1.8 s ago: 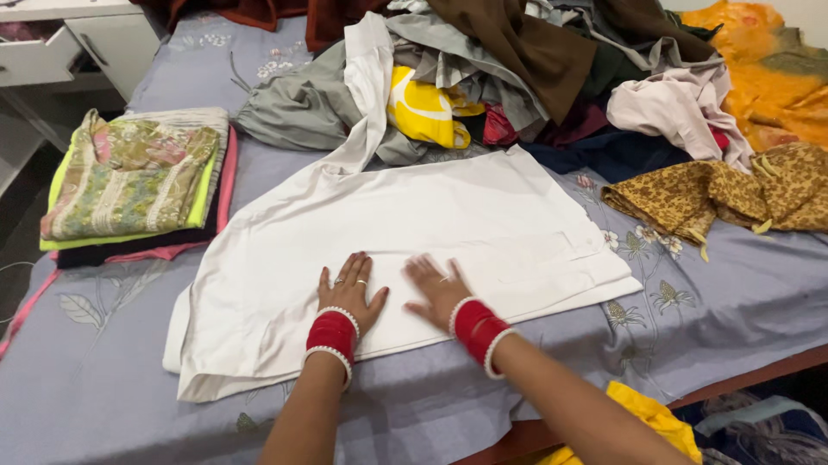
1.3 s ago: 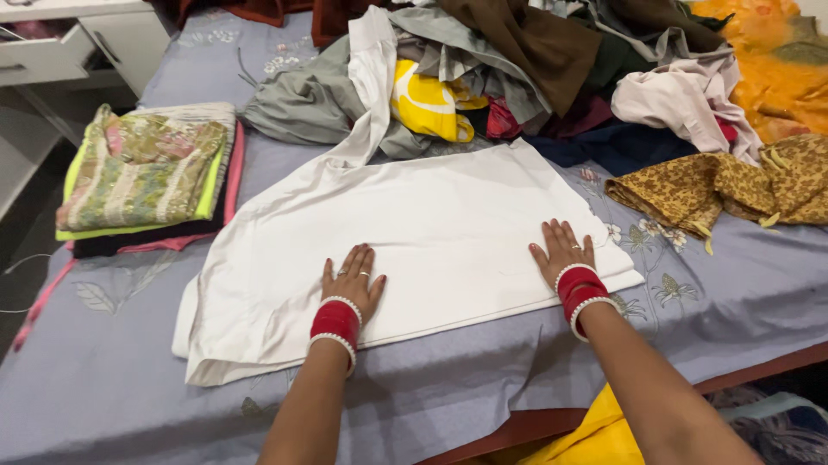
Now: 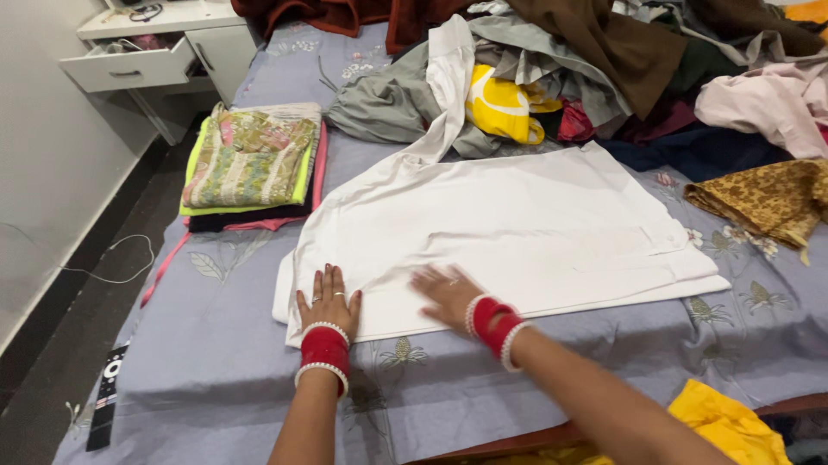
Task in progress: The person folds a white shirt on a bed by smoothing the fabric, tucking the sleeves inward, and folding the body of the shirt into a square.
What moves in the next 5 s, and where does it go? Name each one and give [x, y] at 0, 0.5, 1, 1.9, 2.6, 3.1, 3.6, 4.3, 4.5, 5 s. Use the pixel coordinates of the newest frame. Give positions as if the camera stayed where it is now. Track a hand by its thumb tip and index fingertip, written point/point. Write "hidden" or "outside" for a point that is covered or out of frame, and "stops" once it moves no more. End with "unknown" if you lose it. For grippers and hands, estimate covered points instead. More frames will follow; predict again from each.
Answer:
white long-sleeved shirt: [489, 243] [489, 243] [482, 244] [499, 257] [502, 256] [502, 256] [493, 256] stops
left hand: [357, 294]/[334, 268] [406, 323]/[389, 276] [373, 308]/[391, 285] [425, 282]/[416, 274] [428, 286]/[428, 274] [430, 275]/[418, 276] [435, 256]/[436, 247] [467, 281]/[455, 254] [467, 281]/[455, 254] [453, 287]/[450, 261]
right hand: [424, 310]/[415, 279] [558, 298]/[559, 254] [662, 275]/[626, 254] [448, 227]/[456, 237] [442, 241]/[456, 246] [466, 266]/[473, 265] [444, 336]/[433, 293] [532, 288]/[529, 255] [614, 266]/[623, 237] [468, 291]/[467, 262]

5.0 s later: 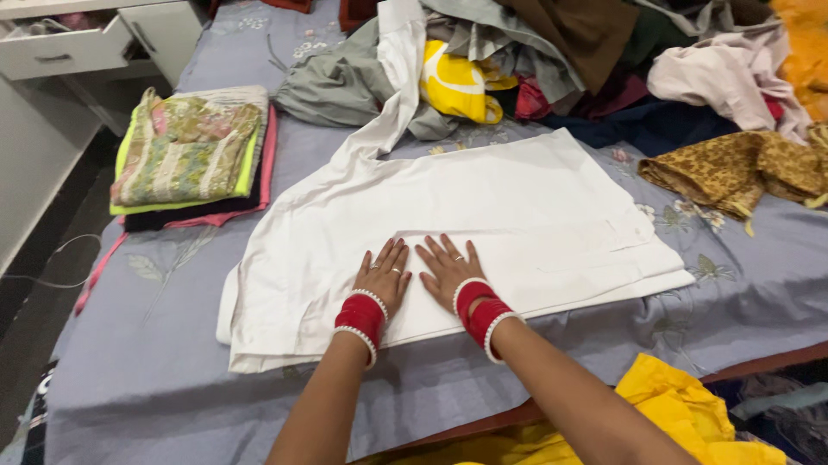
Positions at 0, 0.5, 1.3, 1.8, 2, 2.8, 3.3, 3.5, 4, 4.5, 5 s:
left hand: [407, 274]/[403, 247] [318, 285]/[287, 261] [405, 267]/[397, 241] [388, 273]/[379, 246] [358, 281]/[346, 256] [337, 281]/[317, 260] [315, 215]/[295, 197] [307, 203]/[285, 187] [297, 204]/[274, 188] [340, 186]/[320, 172] [409, 165]/[394, 145]
right hand: [421, 277]/[420, 247] [414, 280]/[417, 247] [549, 240]/[565, 213] [477, 274]/[479, 240] [553, 252]/[566, 223] [440, 271]/[441, 238] [409, 239]/[394, 221] [375, 225]/[358, 211] [378, 213]/[361, 198] [412, 204]/[403, 183] [536, 149]/[533, 131]

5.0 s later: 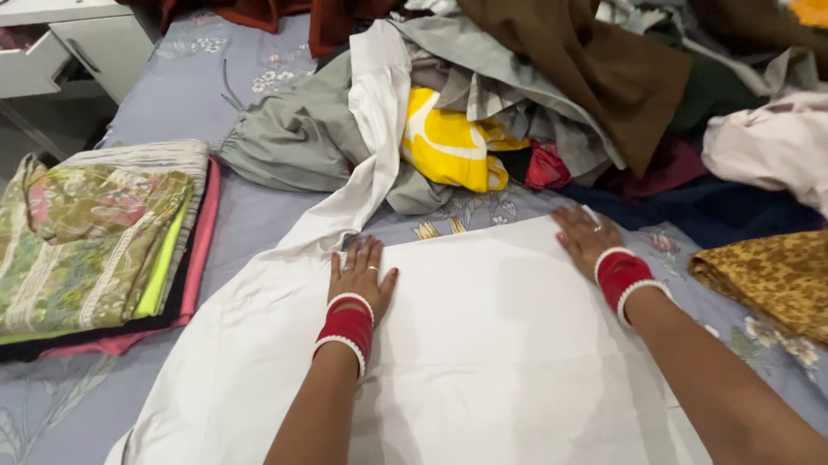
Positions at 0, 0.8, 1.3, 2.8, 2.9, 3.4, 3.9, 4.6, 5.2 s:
white long-sleeved shirt: [446, 355] [435, 387] [418, 428] [430, 418] [430, 418] [430, 418] [430, 418] [430, 418] [423, 434]
left hand: [394, 270]/[376, 239] [342, 333]/[343, 326] [357, 436]/[358, 426] [433, 391]/[402, 345] [433, 391]/[402, 345] [410, 383]/[398, 342] [414, 386]/[398, 345] [398, 381]/[399, 347] [301, 314]/[300, 298]
right hand: [555, 240]/[551, 215] [639, 274]/[634, 271] [683, 350]/[678, 344] [593, 326]/[603, 290] [619, 316]/[633, 284] [418, 379]/[416, 335] [621, 320]/[656, 289] [397, 400]/[397, 345] [376, 396]/[387, 348]

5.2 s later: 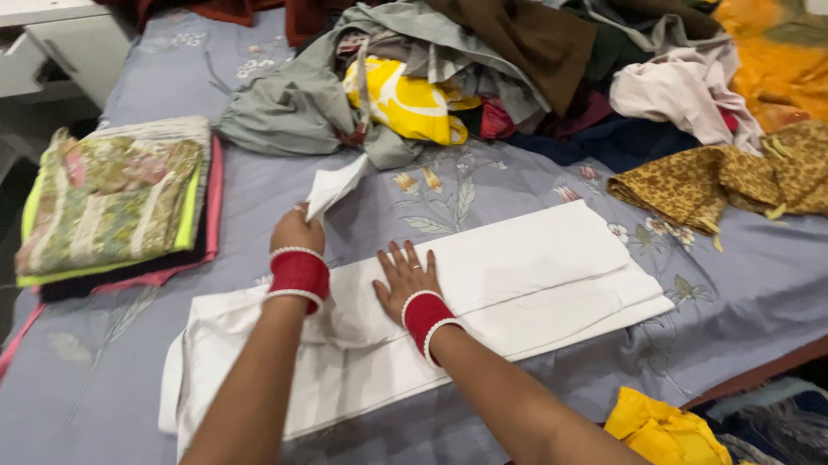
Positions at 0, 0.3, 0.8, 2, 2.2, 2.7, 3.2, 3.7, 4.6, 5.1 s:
white long-sleeved shirt: [414, 314] [436, 316] [458, 301] [438, 317] [438, 317] [438, 317] [438, 317] [438, 317] [438, 317] [438, 334]
left hand: [312, 220]/[310, 211] [329, 378]/[349, 364] [254, 295]/[231, 306] [290, 301]/[263, 278] [253, 310]/[230, 288] [340, 294]/[321, 272] [292, 307]/[261, 286] [280, 304]/[251, 283] [284, 313]/[253, 290] [276, 330]/[285, 312]
right hand: [376, 281]/[382, 248] [389, 286]/[392, 250] [387, 289]/[377, 256] [381, 304]/[371, 265] [377, 305]/[366, 266] [380, 304]/[368, 266] [337, 312]/[320, 283] [498, 249]/[510, 219] [541, 234]/[564, 210] [355, 315]/[336, 269]

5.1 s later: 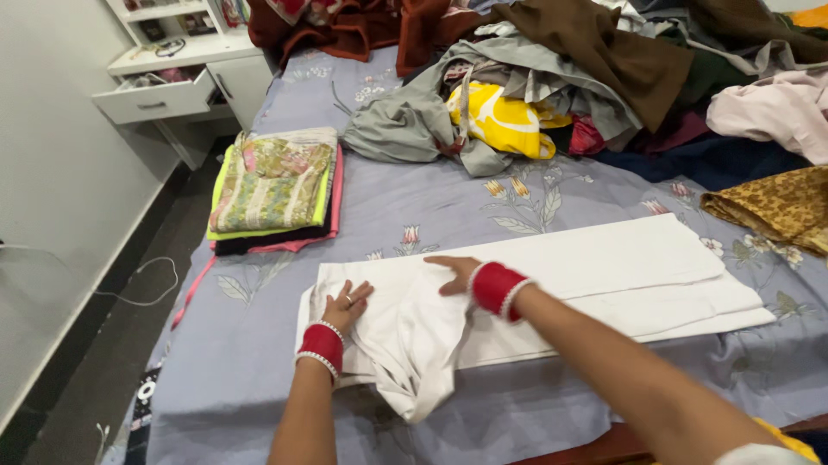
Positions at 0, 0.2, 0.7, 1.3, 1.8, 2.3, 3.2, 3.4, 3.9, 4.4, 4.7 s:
left hand: [367, 303]/[374, 290] [361, 298]/[371, 294] [353, 284]/[372, 294] [375, 293]/[361, 287] [374, 272]/[367, 265] [373, 267]/[369, 265] [377, 276]/[372, 271] [378, 275]/[373, 271] [373, 270]/[371, 269] [370, 270]/[369, 268] [374, 267]/[372, 261]
right hand: [439, 290]/[425, 252] [492, 215]/[478, 197] [620, 157]/[614, 125] [720, 202]/[693, 216] [699, 239]/[682, 228] [698, 237]/[686, 218] [465, 323]/[421, 315] [459, 327]/[429, 317] [488, 347]/[465, 341] [471, 304]/[469, 272] [587, 259]/[606, 238]

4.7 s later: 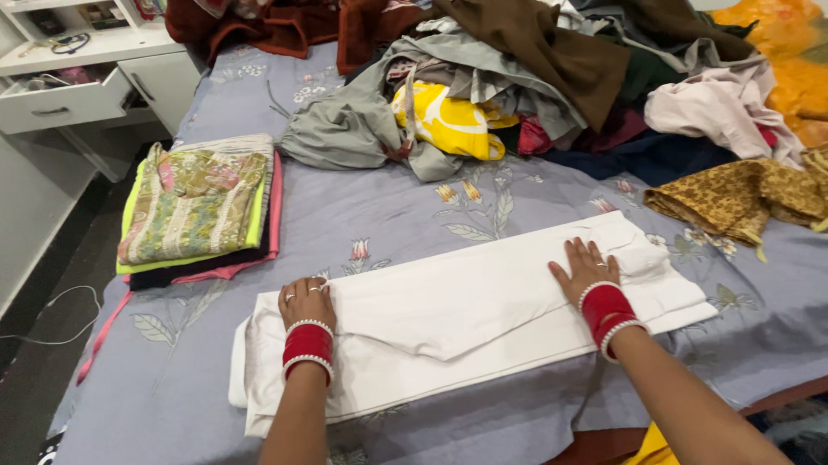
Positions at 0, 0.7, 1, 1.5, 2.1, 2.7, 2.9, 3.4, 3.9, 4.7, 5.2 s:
left hand: [328, 289]/[325, 283] [480, 321]/[446, 285] [368, 322]/[327, 307] [418, 312]/[388, 287] [337, 315]/[309, 297] [328, 314]/[303, 294] [348, 302]/[316, 285] [463, 279]/[439, 257] [465, 283]/[436, 260] [462, 287]/[433, 266] [385, 326]/[357, 303]
right hand: [549, 264]/[566, 241] [573, 259]/[582, 235] [584, 256]/[594, 232] [445, 299]/[441, 274] [372, 319]/[372, 290] [473, 277]/[487, 245] [504, 271]/[521, 241] [521, 271]/[525, 242] [522, 265]/[541, 233] [554, 261]/[568, 236] [482, 293]/[486, 265]

